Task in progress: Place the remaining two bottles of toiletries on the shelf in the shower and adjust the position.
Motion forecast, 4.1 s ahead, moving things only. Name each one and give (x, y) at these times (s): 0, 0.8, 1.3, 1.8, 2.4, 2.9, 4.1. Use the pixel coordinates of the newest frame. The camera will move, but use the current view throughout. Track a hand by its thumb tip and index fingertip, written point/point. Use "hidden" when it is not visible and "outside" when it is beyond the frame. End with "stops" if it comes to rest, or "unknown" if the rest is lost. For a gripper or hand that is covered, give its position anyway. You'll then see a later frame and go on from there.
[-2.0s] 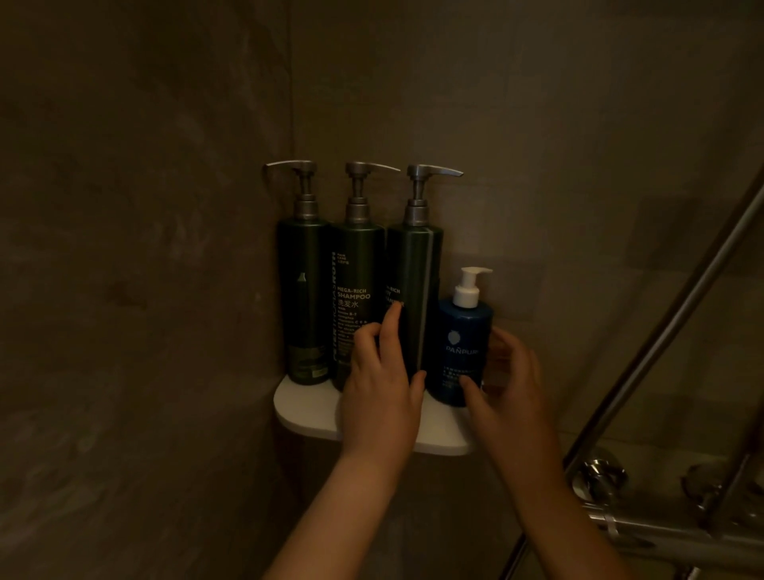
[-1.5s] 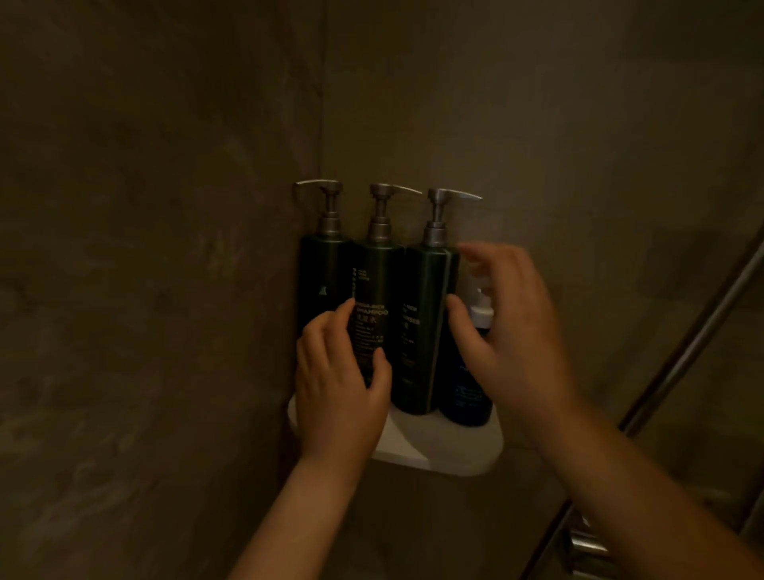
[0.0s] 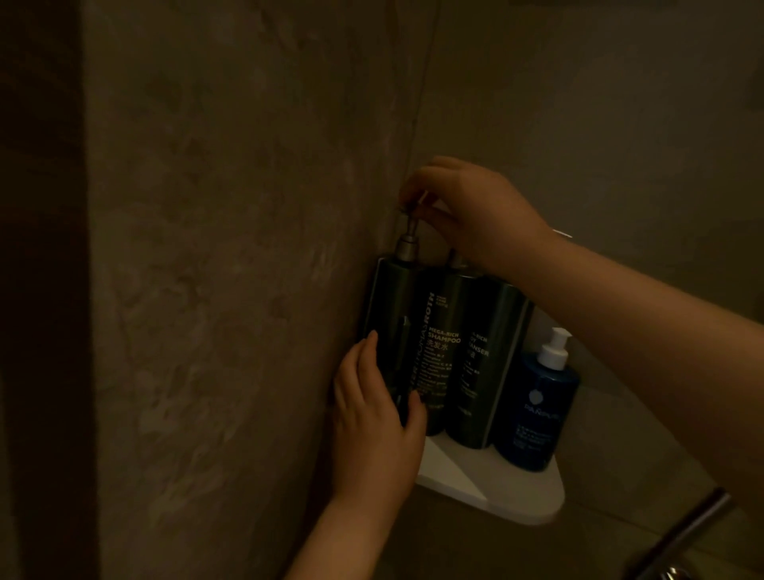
dark green conditioner pump bottle: (393, 325) (401, 331) (399, 330) (399, 332) (408, 334) stops
left hand: (415, 392)/(374, 329) (420, 400)/(356, 349) (422, 400)/(364, 341) (409, 395)/(362, 339) (435, 401)/(375, 348) (423, 404)/(373, 352) (428, 414)/(370, 358)
right hand: (419, 210)/(403, 200) (437, 210)/(416, 193) (427, 210)/(408, 197) (427, 210)/(412, 198) (435, 213)/(422, 201) stops

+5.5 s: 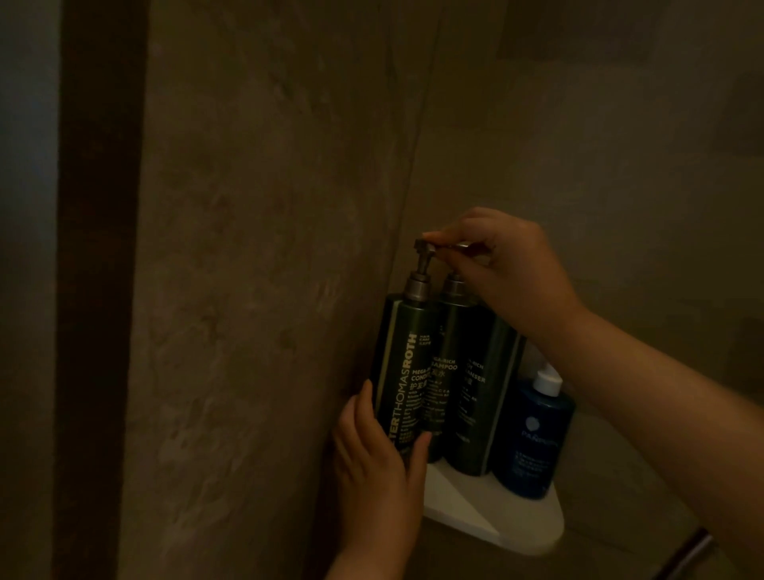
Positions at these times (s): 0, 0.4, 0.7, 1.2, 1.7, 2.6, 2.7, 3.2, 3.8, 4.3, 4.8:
dark green conditioner pump bottle: (405, 362) (402, 363) (398, 356) (391, 349) stops
dark green shampoo pump bottle: (446, 364) (446, 364) (446, 364) (446, 364) (446, 364) (433, 366) (432, 368) (438, 383) (443, 384) stops
left hand: (430, 442)/(368, 381) (411, 458)/(388, 395) (405, 449)/(382, 390) (396, 437)/(382, 375) (392, 424)/(378, 358) (415, 412)/(390, 365) (421, 409)/(394, 361) (457, 428)/(415, 363) (458, 429)/(413, 363) (461, 427)/(413, 363) (461, 423)/(413, 364)
right hand: (436, 248)/(426, 237) (441, 249)/(423, 232) (437, 250)/(414, 231) (428, 249)/(406, 231) (424, 248)/(406, 234) (456, 248)/(443, 236) (458, 248)/(442, 237) (465, 247)/(445, 243) (474, 245)/(457, 240) (468, 233)/(469, 243) (463, 241)/(459, 241)

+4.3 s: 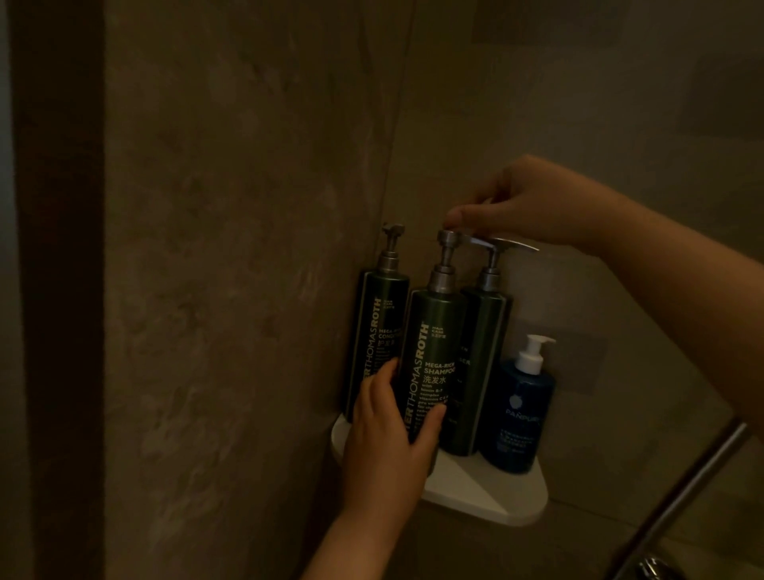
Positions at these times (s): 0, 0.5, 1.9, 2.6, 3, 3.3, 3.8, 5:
dark green shampoo pump bottle: (430, 365) (429, 364) (423, 360) (425, 362) (425, 362) (423, 361) (423, 354) (429, 344)
left hand: (448, 409)/(399, 349) (448, 405)/(399, 350) (442, 399)/(387, 353) (442, 399)/(386, 356) (442, 400)/(386, 358) (427, 425)/(390, 370) (427, 415)/(398, 365) (431, 402)/(405, 353)
right hand: (449, 218)/(450, 229) (443, 226)/(440, 226) (451, 239)/(439, 231) (455, 237)/(436, 223) (454, 236)/(435, 222) (448, 238)/(431, 225) (449, 240)/(432, 225) (489, 230)/(474, 227)

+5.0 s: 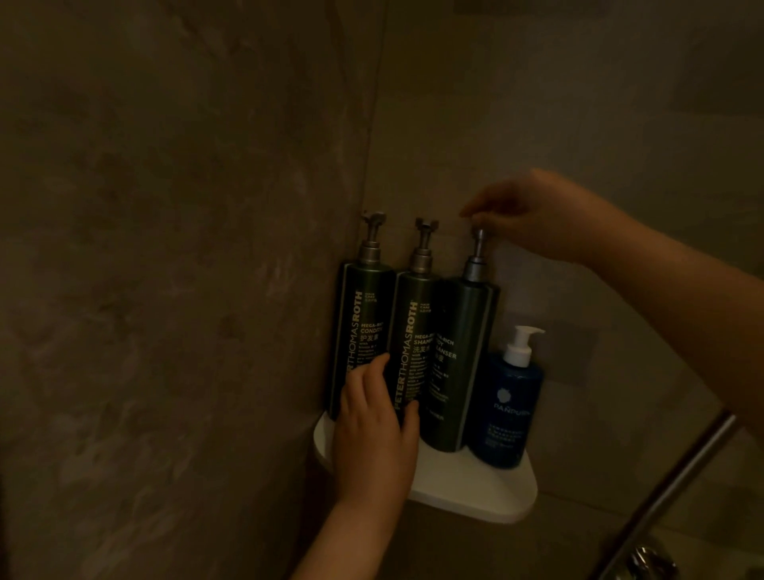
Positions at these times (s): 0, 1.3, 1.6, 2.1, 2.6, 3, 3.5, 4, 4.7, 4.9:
dark green body cleanser pump bottle: (460, 349) (466, 371) (468, 372) (467, 373) (468, 373) (466, 373) stops
left hand: (416, 398)/(388, 349) (479, 440)/(437, 369) (474, 436)/(438, 371) (477, 438)/(437, 373) (476, 436)/(436, 371) (479, 436)/(435, 373) (481, 436)/(437, 374) (483, 436)/(425, 376) (480, 431)/(435, 367) (479, 428)/(424, 364)
right hand: (474, 217)/(459, 214) (497, 219)/(473, 219) (502, 224)/(483, 221) (489, 225)/(484, 224) (503, 232)/(480, 226) (496, 227)/(477, 222) (525, 240)/(493, 223) (500, 235)/(480, 224) (498, 235)/(480, 218) (497, 235)/(480, 218)

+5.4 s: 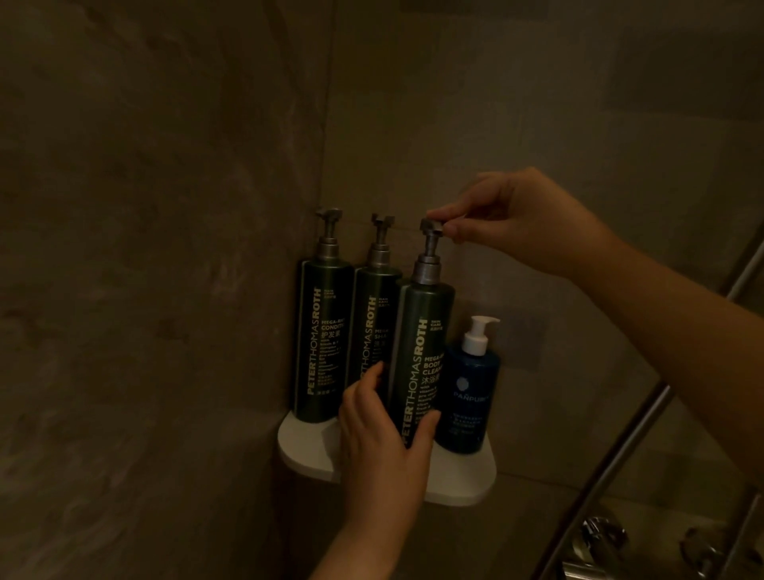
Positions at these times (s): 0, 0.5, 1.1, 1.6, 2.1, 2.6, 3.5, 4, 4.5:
dark green body cleanser pump bottle: (419, 360) (418, 360) (419, 359) (417, 354) (424, 345) (426, 343) (433, 340) stops
left hand: (438, 413)/(382, 357) (437, 413)/(383, 358) (439, 430)/(383, 360) (419, 445)/(398, 381) (424, 422)/(401, 365) (421, 416)/(397, 365) (435, 416)/(415, 369) (490, 430)/(450, 371) (497, 433)/(452, 371)
right hand: (444, 230)/(426, 207) (443, 231)/(427, 204) (443, 230)/(426, 207) (443, 233)/(429, 199) (447, 232)/(435, 201) (450, 239)/(435, 208) (477, 263)/(468, 247) (486, 325)/(467, 318) (490, 327)/(472, 319)

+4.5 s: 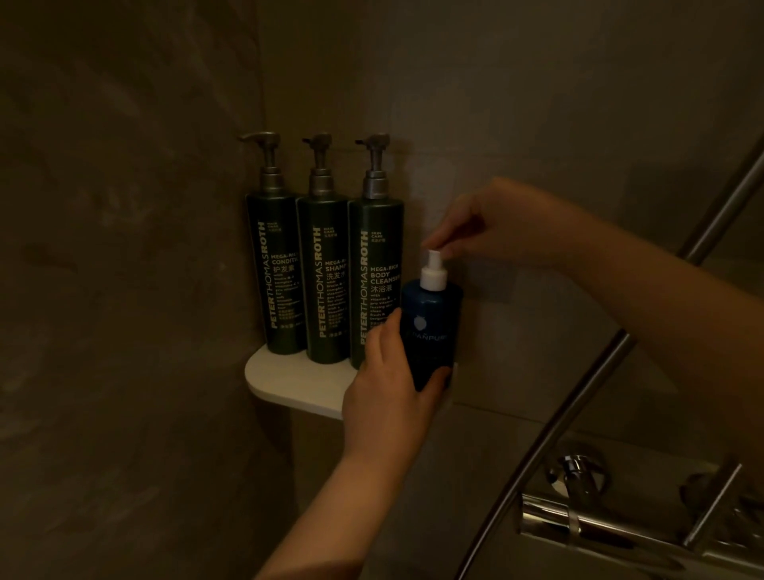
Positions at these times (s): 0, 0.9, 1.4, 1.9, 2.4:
left hand: (449, 366)/(402, 303) (444, 367)/(403, 303) (445, 367)/(403, 304) (446, 364)/(405, 301) (426, 371)/(400, 317)
right hand: (442, 255)/(423, 247) (443, 246)/(420, 244) (449, 257)/(425, 249) (450, 256)/(427, 243) (435, 342)/(446, 276)

